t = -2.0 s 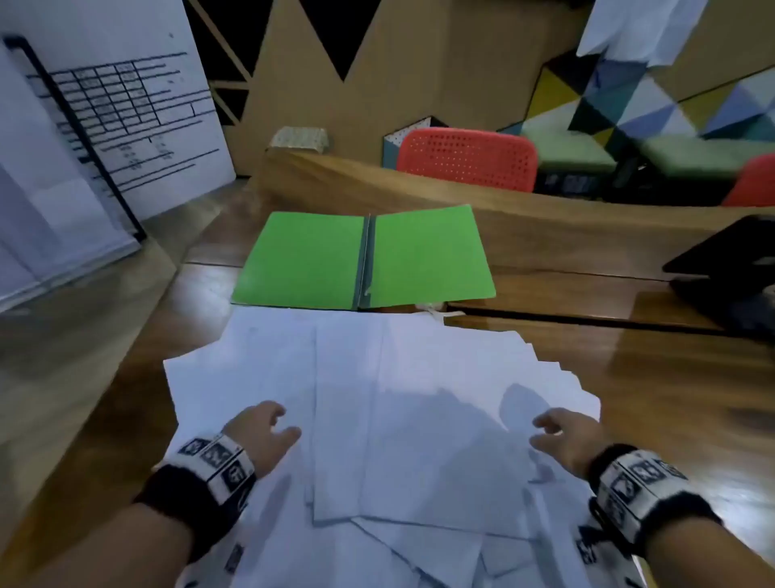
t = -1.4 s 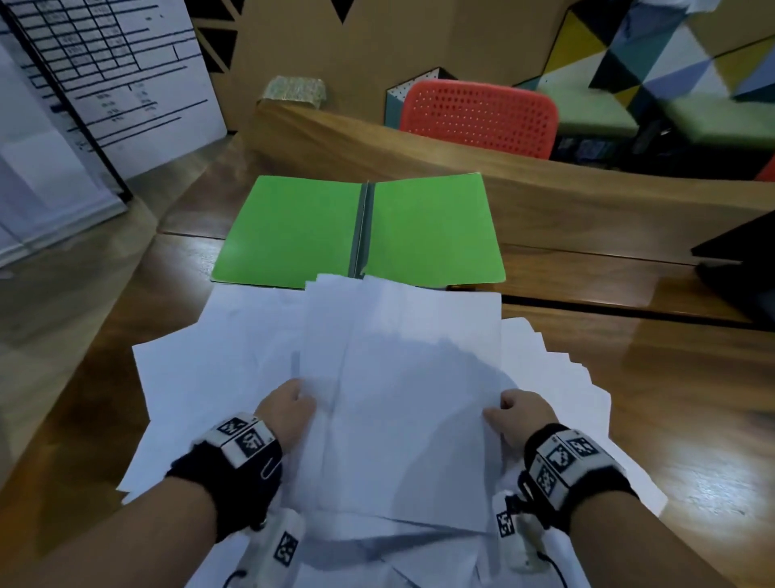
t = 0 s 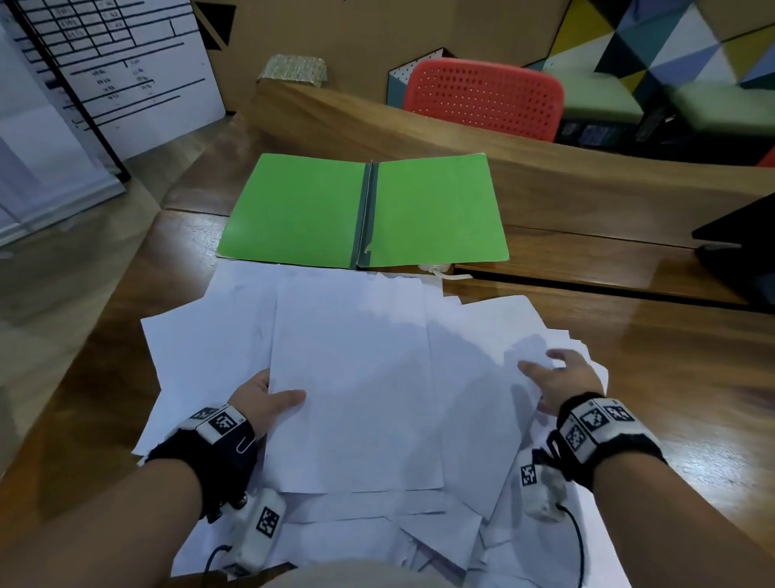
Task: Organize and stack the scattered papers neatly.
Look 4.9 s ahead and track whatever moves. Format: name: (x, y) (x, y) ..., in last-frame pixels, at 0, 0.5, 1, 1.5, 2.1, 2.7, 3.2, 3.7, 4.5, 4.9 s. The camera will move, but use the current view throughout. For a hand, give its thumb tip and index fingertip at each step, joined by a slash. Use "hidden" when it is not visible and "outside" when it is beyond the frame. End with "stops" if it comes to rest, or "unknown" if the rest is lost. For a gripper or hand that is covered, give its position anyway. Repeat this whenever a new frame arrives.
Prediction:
stack of white paper sheets: (357, 390) (356, 389) (357, 388) (377, 365) (363, 397) (370, 396) (361, 397) (383, 373) (390, 388) (392, 358)
left hand: (304, 397)/(303, 380) (305, 395)/(303, 377) (305, 392)/(299, 375) (313, 375)/(307, 368) (316, 385)/(312, 359) (335, 390)/(319, 361) (328, 404)/(323, 373) (327, 343)/(314, 336) (333, 381)/(310, 343) (317, 368)/(325, 319)
right hand: (519, 362)/(538, 358) (497, 421)/(507, 423) (537, 358)/(535, 359) (497, 322)/(496, 310) (529, 388)/(574, 376) (568, 355)/(580, 365) (531, 289)/(548, 285) (444, 360)/(444, 331) (452, 369)/(455, 360) (438, 356)/(460, 367)

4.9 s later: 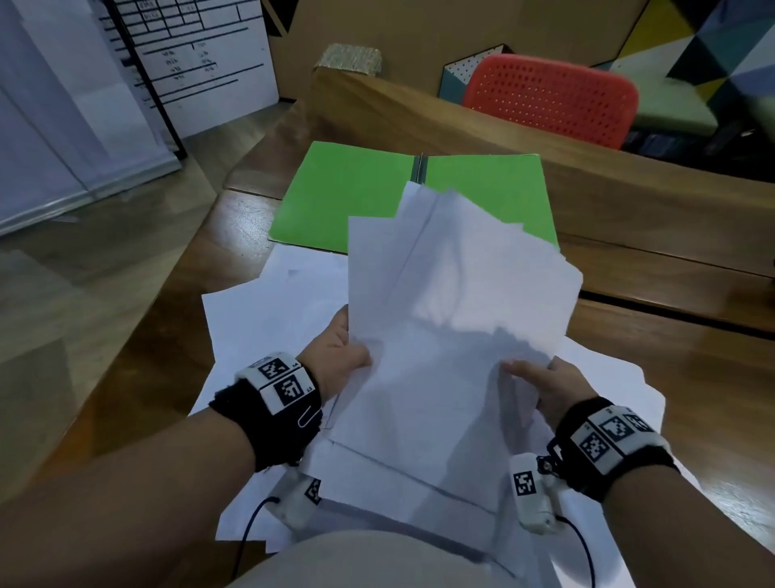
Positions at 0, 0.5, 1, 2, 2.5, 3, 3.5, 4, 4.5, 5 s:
stack of white paper sheets: (442, 358) (453, 399) (434, 384) (483, 391) (467, 393) (474, 398) (454, 391) (470, 389) (454, 393) (451, 387)
left hand: (371, 359)/(382, 312) (308, 358)/(286, 337) (352, 338)/(346, 324) (337, 356)/(319, 355) (362, 357)/(368, 351) (330, 331)/(330, 319) (361, 326)/(372, 323) (342, 296)/(338, 311) (386, 352)/(353, 335) (374, 338)/(373, 312)
right hand: (491, 362)/(507, 375) (514, 383)/(517, 375) (492, 375)/(493, 370) (549, 359)/(580, 340) (519, 353)/(519, 348) (532, 372)/(533, 364) (500, 381)/(500, 365) (524, 370)/(519, 363) (498, 367)/(495, 365) (497, 378)/(503, 363)

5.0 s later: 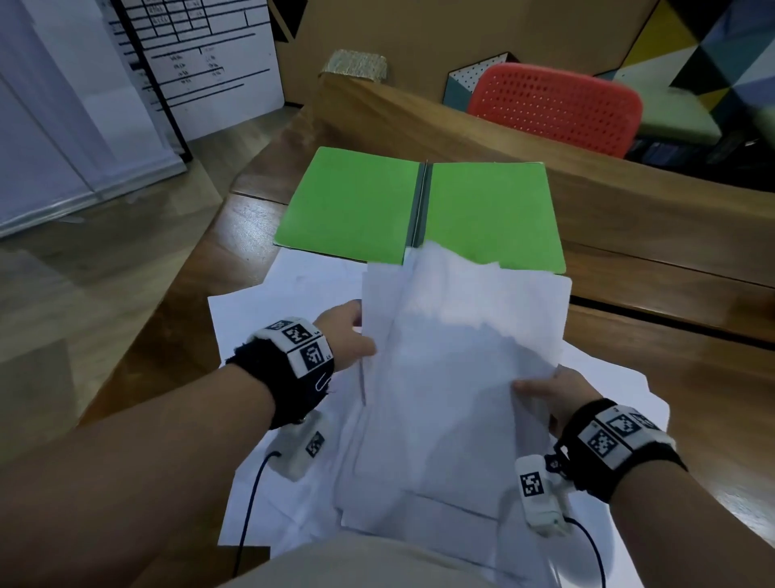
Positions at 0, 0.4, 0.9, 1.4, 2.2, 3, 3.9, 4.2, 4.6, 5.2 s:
stack of white paper sheets: (454, 394) (431, 411) (439, 403) (425, 394) (438, 381) (438, 391) (427, 398) (428, 399) (428, 394) (396, 394)
left hand: (378, 345)/(377, 318) (319, 343)/(301, 340) (330, 314)/(315, 305) (335, 303)/(326, 294) (347, 336)/(340, 316) (308, 338)/(288, 301) (302, 335)/(283, 323) (306, 329)/(300, 309) (317, 360)/(321, 346) (333, 376)/(315, 361)
right hand: (501, 386)/(506, 371) (494, 389)/(504, 384) (505, 391)/(512, 381) (489, 387)/(482, 373) (510, 369)/(513, 371) (494, 367)/(505, 371) (488, 380)/(501, 379) (489, 382)/(500, 379) (514, 381)/(517, 372) (520, 379)/(537, 368)

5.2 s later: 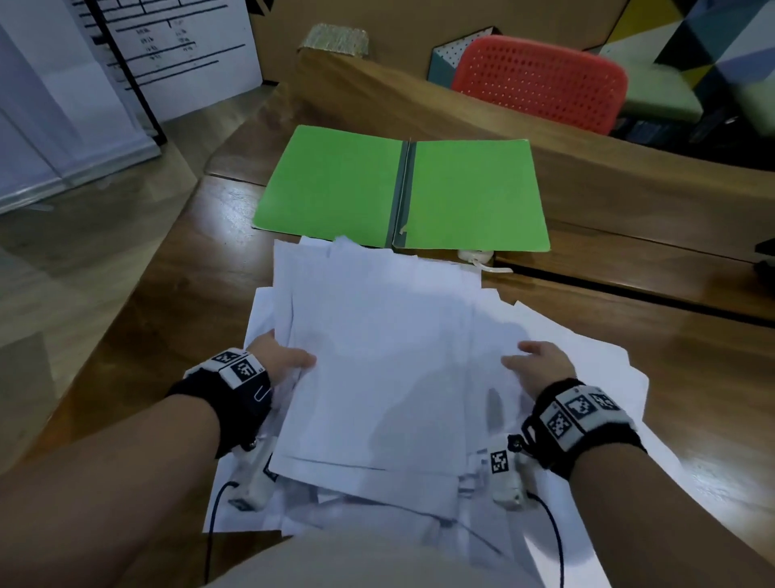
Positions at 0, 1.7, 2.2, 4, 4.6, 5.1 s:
stack of white paper sheets: (381, 376) (392, 375) (390, 375) (398, 381) (401, 374) (406, 372)
left hand: (316, 361)/(299, 346) (316, 370)/(311, 339) (342, 361)/(323, 330) (323, 373)/(315, 351) (348, 362)/(328, 340) (335, 361)/(321, 333)
right hand: (504, 358)/(521, 346) (568, 286)/(590, 287) (484, 377)/(477, 351) (658, 247)/(682, 257) (502, 364)/(507, 351) (586, 401)/(659, 384)

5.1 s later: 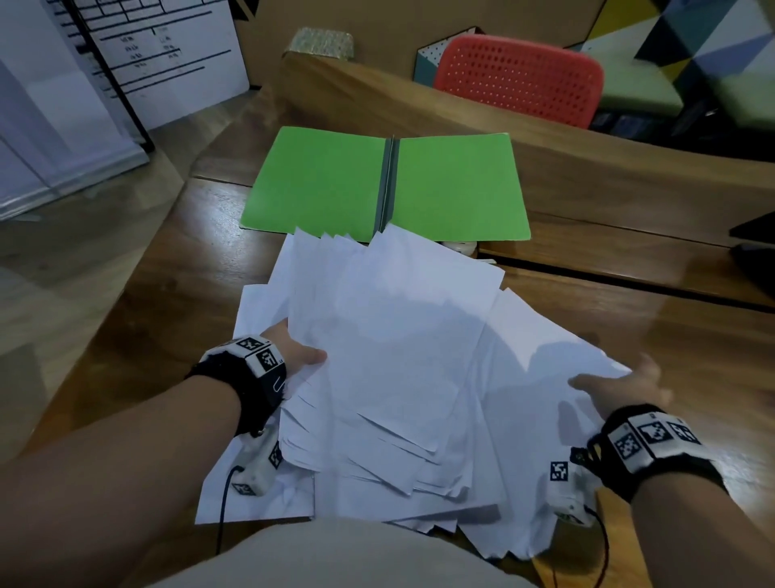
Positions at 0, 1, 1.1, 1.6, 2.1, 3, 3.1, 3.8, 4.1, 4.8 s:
stack of white paper sheets: (394, 364) (389, 365) (399, 358) (391, 362) (398, 367) (429, 380) (424, 380) (422, 360) (422, 340) (427, 382)
left hand: (324, 355)/(309, 328) (323, 356)/(315, 336) (331, 356)/(321, 332) (334, 308)/(312, 327) (348, 342)/(335, 325) (287, 336)/(251, 324) (300, 334)/(278, 333) (379, 342)/(361, 314) (365, 339)/(369, 313) (278, 346)/(252, 329)
right hand: (568, 384)/(638, 365) (578, 174)/(587, 166) (523, 222)/(539, 217) (477, 348)/(483, 338) (474, 351)/(466, 336) (489, 365)/(501, 375) (485, 363)/(500, 373) (462, 357)/(477, 376) (479, 335)/(507, 334) (480, 370)/(493, 390)

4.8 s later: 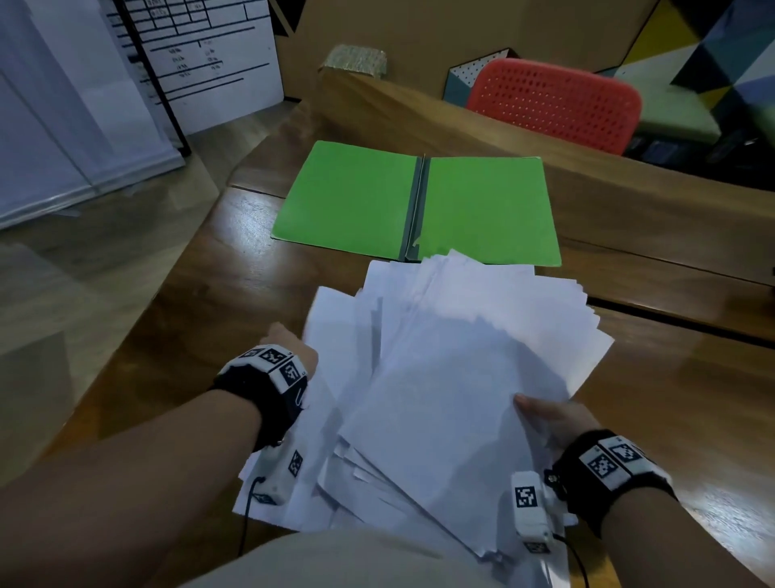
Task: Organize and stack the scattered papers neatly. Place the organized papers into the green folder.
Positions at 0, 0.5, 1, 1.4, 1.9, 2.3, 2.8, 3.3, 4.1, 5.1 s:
stack of white paper sheets: (448, 406) (447, 405) (432, 399) (433, 396) (434, 404) (451, 361) (512, 176) (494, 238) (480, 280) (471, 282)
left hand: (301, 358)/(277, 339) (359, 352)/(341, 341) (365, 350)/(338, 332) (367, 363)/(343, 349) (376, 379)/(364, 354) (408, 353)/(405, 316) (429, 251)/(401, 205) (402, 252)/(379, 226) (405, 290)/(393, 248) (408, 275)/(392, 240)
right hand: (505, 399)/(515, 420) (508, 400)/(515, 400) (486, 378)/(498, 376) (486, 385)/(492, 375) (496, 411)/(497, 403) (496, 373)/(500, 362) (523, 272)/(545, 242) (556, 287)/(587, 244) (539, 335)/(547, 277) (566, 331)/(565, 325)

